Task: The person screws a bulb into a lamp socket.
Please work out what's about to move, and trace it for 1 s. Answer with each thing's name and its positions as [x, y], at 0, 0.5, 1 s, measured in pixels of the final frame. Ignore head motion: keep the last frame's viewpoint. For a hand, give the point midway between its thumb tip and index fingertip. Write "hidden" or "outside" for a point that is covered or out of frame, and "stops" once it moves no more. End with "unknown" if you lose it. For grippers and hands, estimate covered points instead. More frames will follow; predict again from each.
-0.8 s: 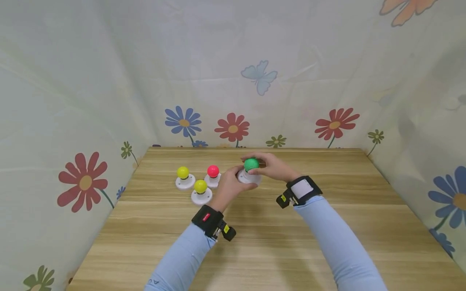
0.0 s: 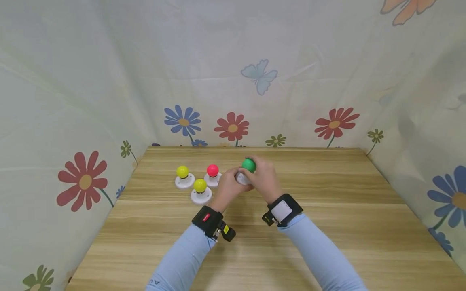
right hand: [246, 163] [269, 150] [278, 189]

